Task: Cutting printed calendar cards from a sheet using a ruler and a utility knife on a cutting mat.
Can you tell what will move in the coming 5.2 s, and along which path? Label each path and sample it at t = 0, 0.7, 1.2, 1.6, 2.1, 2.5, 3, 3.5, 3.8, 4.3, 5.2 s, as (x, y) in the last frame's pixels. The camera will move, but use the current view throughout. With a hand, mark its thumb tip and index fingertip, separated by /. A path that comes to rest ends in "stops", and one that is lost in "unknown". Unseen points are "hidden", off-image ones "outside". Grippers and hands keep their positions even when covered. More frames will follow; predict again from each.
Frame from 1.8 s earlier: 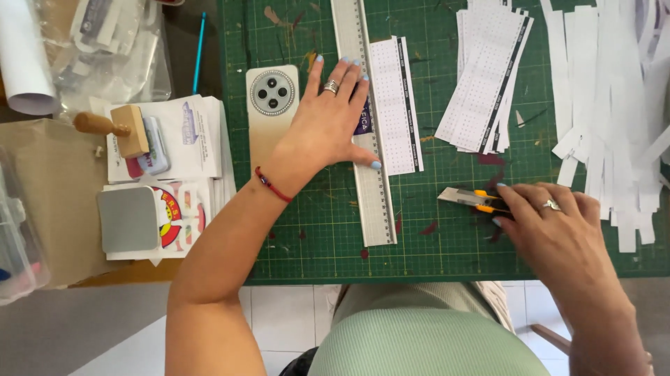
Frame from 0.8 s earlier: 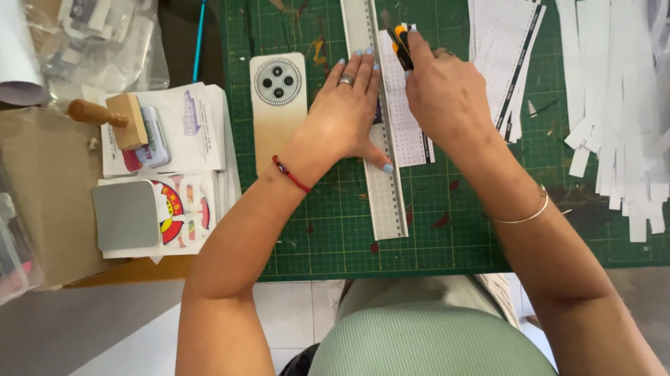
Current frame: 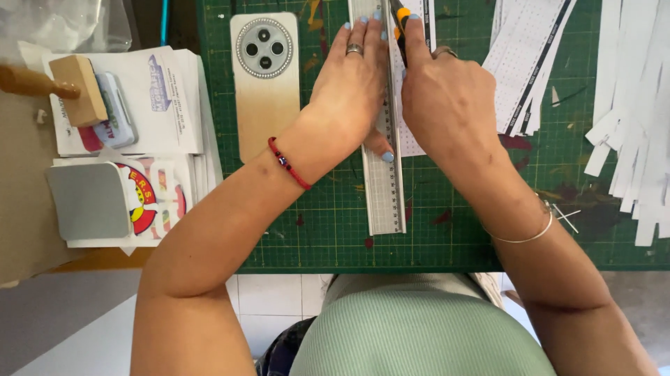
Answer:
yellow and black utility knife: (402, 25) (410, 103) (417, 173) (421, 200) (424, 204) (422, 205) (444, 202) (415, 23) (405, 24) (407, 84) (422, 219)
left hand: (383, 136)/(388, 34) (382, 146)/(386, 36) (387, 152)/(386, 31) (390, 156)/(386, 28) (390, 155)/(388, 31) (388, 151)/(389, 30) (387, 156)/(386, 31) (385, 157)/(381, 34) (384, 159)/(383, 32) (381, 149)/(383, 33) (386, 152)/(382, 27)
right hand: (422, 73)/(417, 17) (424, 140)/(422, 95) (430, 209)/(429, 167) (437, 236)/(431, 191) (442, 245)/(433, 199) (445, 247)/(433, 200) (457, 235)/(459, 183) (428, 49)/outside (423, 56)/(420, 7) (416, 117)/(420, 71) (436, 255)/(433, 211)

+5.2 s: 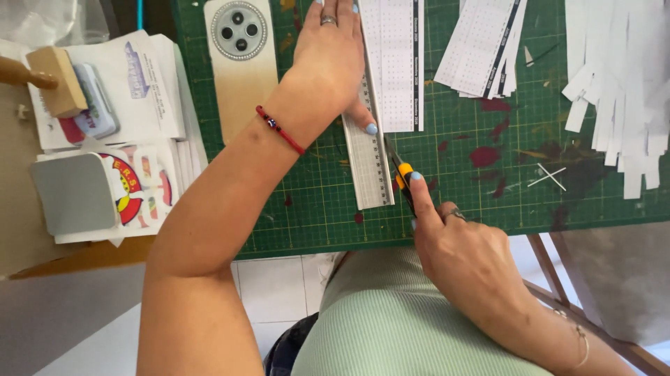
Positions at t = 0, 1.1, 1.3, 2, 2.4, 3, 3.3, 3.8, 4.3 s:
yellow and black utility knife: (408, 188) (485, 173) stops
printed calendar strip with black band: (397, 59) (400, 33) (396, 34) (420, 14) outside outside outside stops
stack of printed calendar strips: (483, 38) (483, 38) (483, 38) (483, 38) (483, 38) (483, 38) (491, 9) (492, 7) (493, 4)
left hand: (372, 131)/(357, 8) (397, 97)/outside (395, 101)/outside (402, 86)/outside outside (471, 43)/(458, 14) (481, 104)/(517, 1) (487, 99)/(517, 0) (495, 90)/outside
right hand: (426, 224)/(418, 178) outside (405, 6)/outside outside outside outside outside outside outside

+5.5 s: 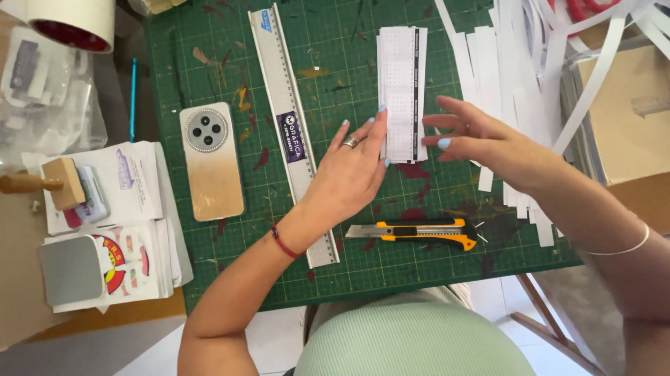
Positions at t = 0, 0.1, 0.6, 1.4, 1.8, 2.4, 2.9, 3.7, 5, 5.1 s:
stack of printed calendar strips: (403, 95) (403, 95) (403, 95) (402, 99) (402, 100) (403, 97) (404, 94) (403, 67) (371, 46) (371, 45)
left hand: (380, 161)/(383, 111) (376, 159)/(373, 111) (390, 161)/(371, 96) (403, 149)/(378, 79) (402, 148)/(375, 83) (403, 147)/(376, 82) (403, 147)/(375, 81) (388, 94)/(384, 66) (343, 57)/(350, 48) (342, 58)/(350, 49)
right hand: (448, 146)/(437, 97) (454, 144)/(442, 98) (453, 89)/(454, 55) (406, 45)/(397, 12) (401, 63)/(389, 24) (405, 68)/(397, 30) (397, 52)/(395, 40) (440, 24)/(441, 9) (442, 56)/outside (446, 64)/outside

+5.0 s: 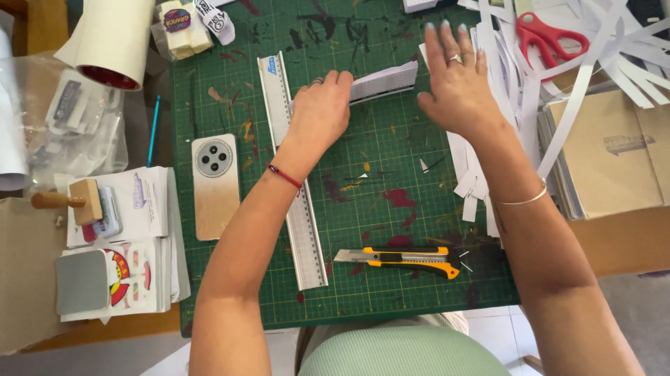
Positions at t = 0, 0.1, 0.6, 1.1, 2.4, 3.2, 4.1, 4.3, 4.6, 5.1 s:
stack of printed calendar strips: (361, 88) (361, 87) (362, 88) (363, 87) (361, 90) (343, 79) (346, 76) (365, 103) (366, 142) (373, 127)
left hand: (336, 97)/(342, 90) (336, 98)/(342, 90) (339, 100)/(343, 89) (341, 103)/(347, 76) (330, 107)/(348, 90) (331, 77)/(338, 70) (312, 80)/(333, 70) (341, 115)/(351, 106) (376, 152)/(396, 135) (390, 135)/(408, 138)
right hand: (424, 98)/(424, 34) (427, 105)/(413, 50) (416, 108)/(424, 59) (414, 116)/(419, 61) (404, 87)/(389, 63) (418, 96)/(393, 66) (397, 109)/(378, 66) (414, 71)/(402, 72) (411, 86)/(397, 87) (418, 76)/(404, 77)

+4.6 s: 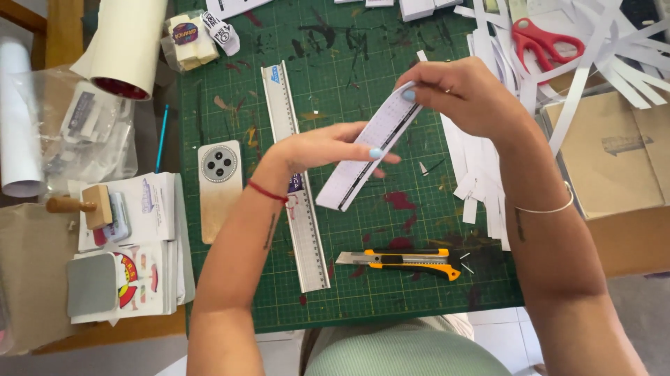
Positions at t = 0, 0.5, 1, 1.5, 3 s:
stack of printed calendar strips: (368, 146) (375, 131) (333, 78) (327, 79) (352, 62)
left hand: (378, 155)/(398, 139) (392, 139)/(410, 142) (343, 65)/(359, 54) (311, 45)/(330, 31) (300, 64)/(300, 59)
right hand: (411, 91)/(397, 92) (417, 81)/(404, 82) (379, 98)/(368, 105) (370, 109)/(369, 120) (393, 46)/(392, 47)

